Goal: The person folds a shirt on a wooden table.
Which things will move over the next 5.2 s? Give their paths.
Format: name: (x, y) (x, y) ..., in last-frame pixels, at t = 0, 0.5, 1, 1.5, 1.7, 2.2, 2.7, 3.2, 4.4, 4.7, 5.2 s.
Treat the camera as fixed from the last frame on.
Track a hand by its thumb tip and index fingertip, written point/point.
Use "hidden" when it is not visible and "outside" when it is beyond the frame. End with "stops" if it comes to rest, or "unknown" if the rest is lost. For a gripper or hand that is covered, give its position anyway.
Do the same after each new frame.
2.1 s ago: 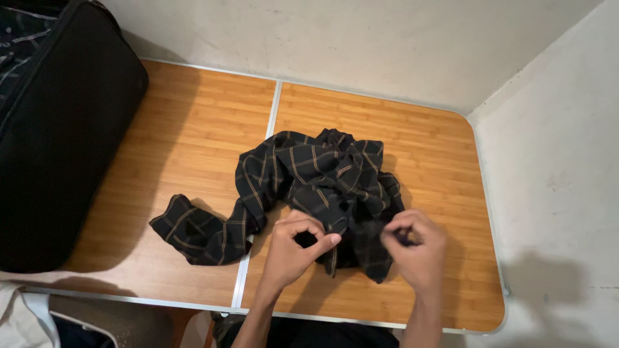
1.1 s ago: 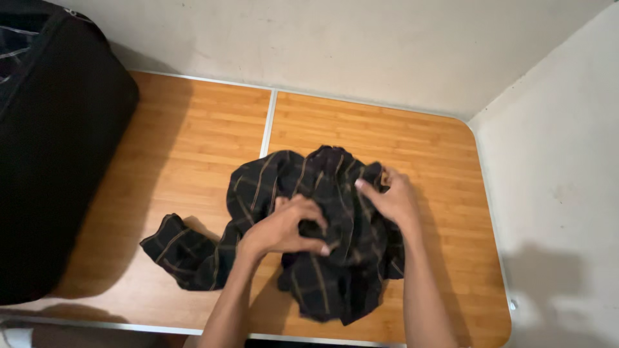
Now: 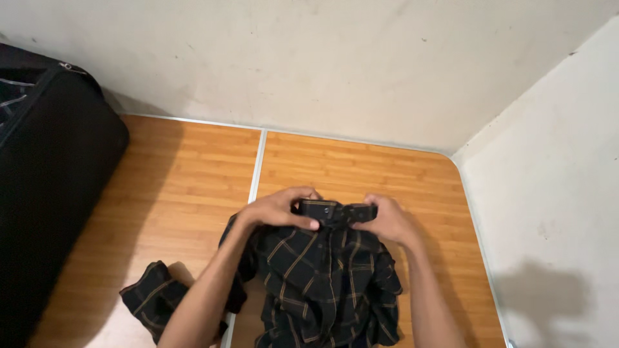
black plaid shirt: (324, 271) (330, 272) (329, 262) (330, 271) (331, 272) (329, 270) (337, 256) (388, 192) (544, 158) (480, 141) (385, 231)
left hand: (314, 223)/(316, 206) (310, 206)/(308, 197) (290, 182)/(308, 160) (321, 189)/(318, 169) (320, 184)/(315, 164) (305, 161)/(301, 159) (299, 178)/(296, 164) (318, 71)/(308, 60) outside outside (287, 134)/(304, 137)
right hand: (353, 229)/(366, 220) (377, 201)/(390, 165) (403, 181)/(405, 178) (408, 170)/(382, 171) (379, 191)/(379, 185) (375, 228)/(371, 195) (425, 177)/(418, 178) (495, 163)/(521, 162) outside (598, 231)/outside (299, 287)/(308, 286)

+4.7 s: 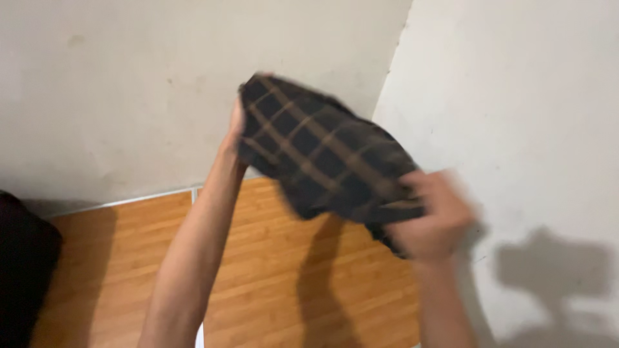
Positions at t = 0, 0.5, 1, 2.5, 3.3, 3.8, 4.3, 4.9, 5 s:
black plaid shirt: (329, 159) (322, 252) (310, 268) (280, 253) (287, 274) (280, 264) (287, 263) (285, 258) (282, 259)
left hand: (246, 85)/(271, 81) (219, 199)/(235, 197) (223, 223)/(207, 198) (194, 216)/(191, 198) (214, 215)/(211, 212) (174, 199)/(174, 197) (241, 214)/(227, 195) (269, 223)/(263, 218) (266, 220)/(262, 222)
right hand: (394, 192)/(410, 182) (257, 329)/(265, 324) outside (341, 181)/(343, 179) (352, 216)/(365, 226) (371, 190)/(379, 191) (345, 200)/(353, 208) (358, 188)/(364, 189) (353, 199)/(354, 203)

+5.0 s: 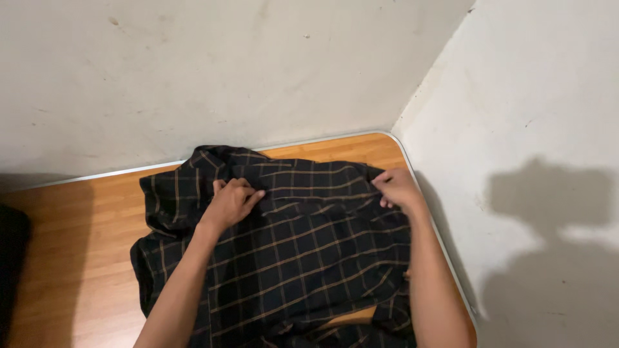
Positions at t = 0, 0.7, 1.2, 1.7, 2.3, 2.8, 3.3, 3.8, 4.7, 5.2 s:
black plaid shirt: (280, 249) (277, 259) (288, 275) (294, 286) (307, 299) (310, 270) (296, 254) (288, 244) (286, 253) (284, 262)
left hand: (261, 199)/(256, 200) (235, 210)/(220, 192) (195, 196)/(189, 181) (185, 207)/(172, 194) (138, 189)/(119, 179) (143, 185)/(129, 183) (201, 183)/(194, 167) (215, 174)/(195, 155) (169, 187)/(154, 192) (169, 241)/(137, 238)
right hand: (373, 177)/(374, 183) (371, 212)/(373, 215) (459, 171)/(458, 175) (483, 147)/(477, 167) (573, 154)/(560, 162) (539, 108)/(521, 117) (411, 131)/(408, 145) (382, 161)/(388, 159) (280, 203)/(285, 183) (285, 256)/(289, 240)

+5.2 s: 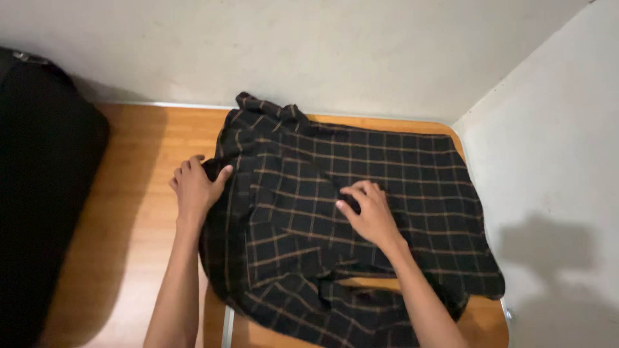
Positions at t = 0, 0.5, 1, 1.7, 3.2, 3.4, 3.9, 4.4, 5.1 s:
black plaid shirt: (334, 213) (330, 226) (331, 234) (330, 223) (344, 232) (341, 233) (336, 233) (332, 227) (327, 220)
left hand: (229, 166)/(201, 157) (197, 208)/(176, 201) (322, 283)/(307, 267) (364, 312)/(361, 296) outside/(368, 345) (347, 337)/(348, 337) (322, 315)/(318, 308) (344, 344)/(343, 323) (366, 289)/(371, 245)
right hand: (338, 205)/(343, 193) (292, 308)/(294, 294) (382, 287)/(384, 280) (482, 305)/(495, 295) (486, 329)/(521, 279) (485, 324)/(528, 282) (470, 323)/(515, 274) (481, 327)/(487, 310) (482, 220)/(493, 229)

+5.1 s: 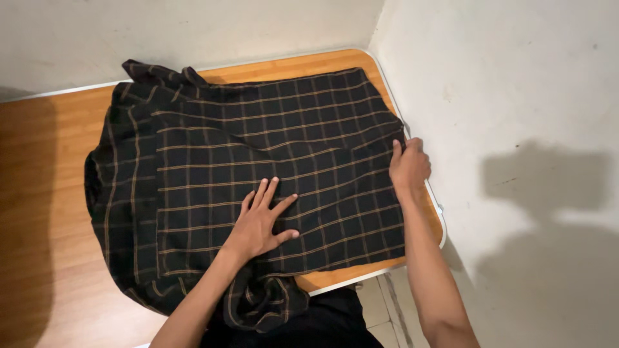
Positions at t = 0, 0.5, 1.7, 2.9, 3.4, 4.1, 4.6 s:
black plaid shirt: (250, 184) (250, 185) (259, 181) (257, 186) (249, 176) (244, 153) (233, 150)
left hand: (299, 235)/(295, 194) (274, 170)/(255, 140) (226, 144)/(193, 119) (172, 150)/(139, 134) (132, 126)/(100, 124) (136, 120)/(130, 108) (122, 119)/(103, 99)
right hand: (394, 143)/(406, 148) (365, 152)/(383, 135) (309, 138)/(321, 116) (242, 134)/(242, 113) (225, 79)/(230, 80) (190, 91)/(183, 82) (168, 82)/(158, 72)

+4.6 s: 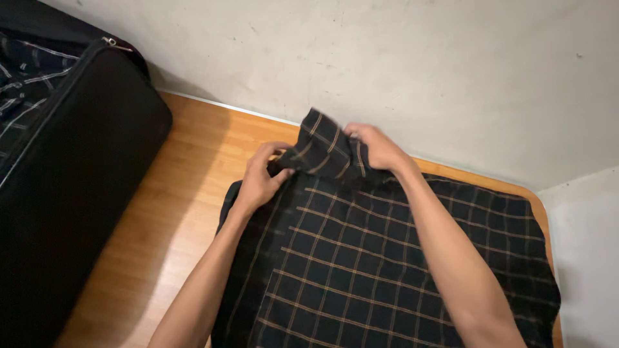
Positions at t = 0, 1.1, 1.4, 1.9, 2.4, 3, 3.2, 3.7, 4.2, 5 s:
black plaid shirt: (377, 259) (373, 266) (372, 270) (382, 294) (374, 288) (374, 299) (370, 296) (368, 292) (362, 298) (379, 313)
left hand: (290, 174)/(288, 151) (285, 182)/(293, 160) (272, 173)/(277, 160) (271, 176)/(274, 165) (290, 178)/(276, 177) (293, 182)/(286, 180) (284, 180)/(282, 183) (278, 174)/(282, 178) (281, 179)/(274, 180) (293, 190)/(258, 172)
right hand: (345, 157)/(341, 144) (346, 148)/(362, 169) (354, 160)/(361, 164) (436, 333)/(421, 314) (362, 243)/(375, 258) (369, 287)/(370, 280) (463, 225)/(470, 238) (521, 226)/(512, 231) (530, 275)/(525, 272) (517, 273)/(533, 269)

